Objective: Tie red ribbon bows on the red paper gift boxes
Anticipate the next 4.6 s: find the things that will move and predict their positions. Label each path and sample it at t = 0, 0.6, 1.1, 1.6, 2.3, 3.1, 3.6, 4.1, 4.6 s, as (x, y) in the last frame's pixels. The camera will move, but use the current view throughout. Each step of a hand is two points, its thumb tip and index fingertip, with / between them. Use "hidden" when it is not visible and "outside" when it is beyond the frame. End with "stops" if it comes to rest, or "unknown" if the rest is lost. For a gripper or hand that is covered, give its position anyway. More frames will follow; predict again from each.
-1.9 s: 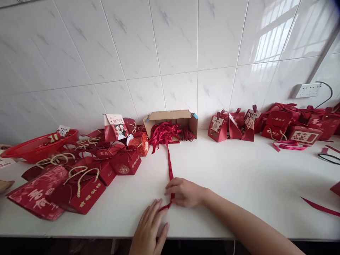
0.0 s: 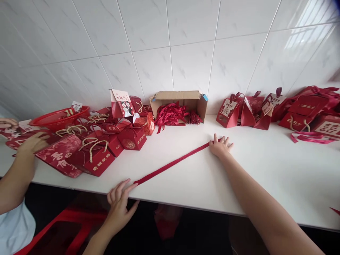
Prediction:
red satin ribbon: (174, 163) (174, 162) (175, 164) (178, 158) (172, 144) (194, 141) (184, 152) (179, 155) (179, 157)
red gift box with red cord handle: (133, 137) (133, 137) (133, 137) (133, 137) (132, 138) (164, 152) (163, 154) (165, 153) (166, 155)
left hand: (135, 199)/(136, 185) (135, 199)/(137, 185) (134, 199)/(139, 190) (131, 183)/(140, 184) (135, 133)/(124, 129) (159, 153)/(160, 138) (155, 136)/(153, 142) (162, 147)/(165, 140) (165, 144)/(167, 145)
right hand: (212, 140)/(216, 135) (212, 141)/(218, 135) (214, 141)/(220, 135) (145, 156)/(139, 169) (167, 123)/(169, 130) (190, 111)/(191, 118) (172, 135)/(181, 142) (170, 137)/(172, 144) (169, 139)/(170, 146)

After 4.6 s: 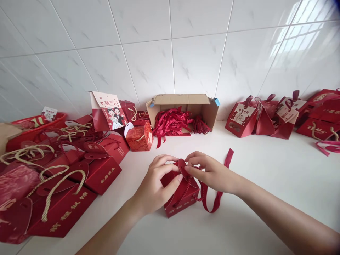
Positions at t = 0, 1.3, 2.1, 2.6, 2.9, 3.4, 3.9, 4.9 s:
red satin ribbon: (208, 202) (251, 150) (196, 201) (197, 203) (196, 194) (183, 183) (186, 179) (190, 196)
left hand: (179, 175)/(182, 176) (166, 210)/(172, 191) (149, 184)/(144, 174) (153, 193)/(153, 174) (136, 198)/(136, 182) (154, 179)/(154, 187) (129, 196)/(126, 199) (106, 169)/(123, 154)
right hand: (186, 168)/(187, 178) (331, 70)/(307, 93) (165, 174)/(167, 181) (163, 178)/(164, 185) (176, 159)/(175, 160) (199, 187)/(194, 181) (218, 184)/(218, 187) (232, 165)/(221, 165)

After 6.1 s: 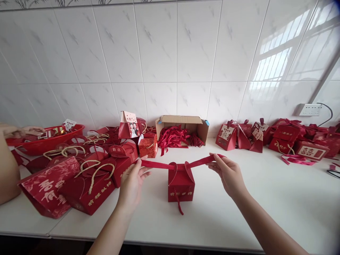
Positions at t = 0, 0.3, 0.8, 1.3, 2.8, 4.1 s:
red satin ribbon: (190, 165) (189, 164) (191, 154) (191, 149) (181, 168) (179, 168)
left hand: (143, 159)/(146, 158) (150, 137)/(156, 137) (173, 121)/(178, 121) (186, 127)/(180, 120) (139, 167)/(148, 157) (181, 177)/(179, 168)
right hand: (214, 155)/(209, 156) (211, 140)/(208, 146) (196, 121)/(189, 126) (187, 128)/(182, 131) (228, 163)/(229, 166) (184, 170)/(182, 164)

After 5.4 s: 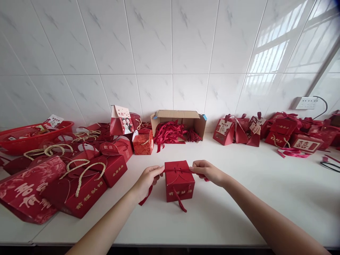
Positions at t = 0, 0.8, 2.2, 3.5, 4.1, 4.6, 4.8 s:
red satin ribbon: (178, 171) (194, 164) (177, 162) (183, 164) (181, 162) (185, 171) (184, 171)
red gift box with red cord handle: (179, 182) (179, 182) (185, 184) (185, 184) (182, 186) (181, 189) (182, 189)
left hand: (166, 167)/(160, 176) (186, 159)/(180, 154) (181, 155)/(176, 159) (180, 165)/(177, 167) (182, 169)/(182, 166) (178, 170)/(182, 170) (177, 170)/(180, 170)
right hand: (189, 168)/(200, 172) (199, 156)/(196, 152) (183, 167)/(178, 171) (184, 167)/(182, 168) (183, 164)/(182, 171) (196, 177)/(187, 168) (194, 173)/(188, 163)

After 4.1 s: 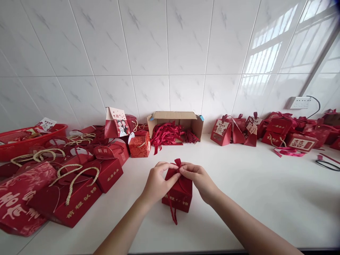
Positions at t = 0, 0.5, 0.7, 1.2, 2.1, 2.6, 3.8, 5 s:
red satin ribbon: (178, 166) (182, 175) (181, 175) (182, 176) (183, 179) (187, 191) (184, 179) (188, 178)
left hand: (179, 172)/(179, 169) (175, 174)/(179, 173) (174, 173)/(177, 173) (173, 174)/(177, 174) (169, 174)/(170, 175) (176, 179)/(169, 182) (180, 173)/(172, 178) (185, 173)/(171, 179)
right hand: (180, 168)/(179, 175) (193, 181)/(184, 171) (192, 176)/(185, 166) (184, 170)/(183, 158) (184, 185)/(172, 182) (192, 185)/(172, 188) (188, 173)/(187, 171) (189, 169)/(191, 176)

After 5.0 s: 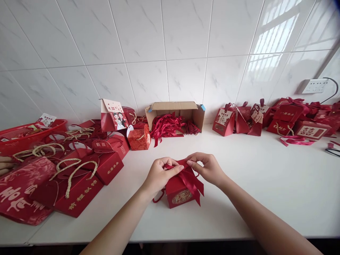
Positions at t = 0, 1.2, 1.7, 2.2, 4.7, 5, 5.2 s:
red satin ribbon: (186, 171) (186, 169) (185, 180) (185, 180) (270, 123) stops
red gift box with red cord handle: (181, 186) (181, 187) (178, 188) (178, 188) (270, 130) stops
left hand: (183, 166)/(168, 172) (183, 167)/(176, 169) (172, 159)/(180, 160) (172, 163)/(173, 170) unknown
right hand: (188, 161)/(190, 168) (192, 157)/(189, 163) (178, 172)/(177, 172) (177, 173)/(181, 175) (200, 133)/(198, 135) (197, 138)/(196, 139) (194, 143)/(195, 143)

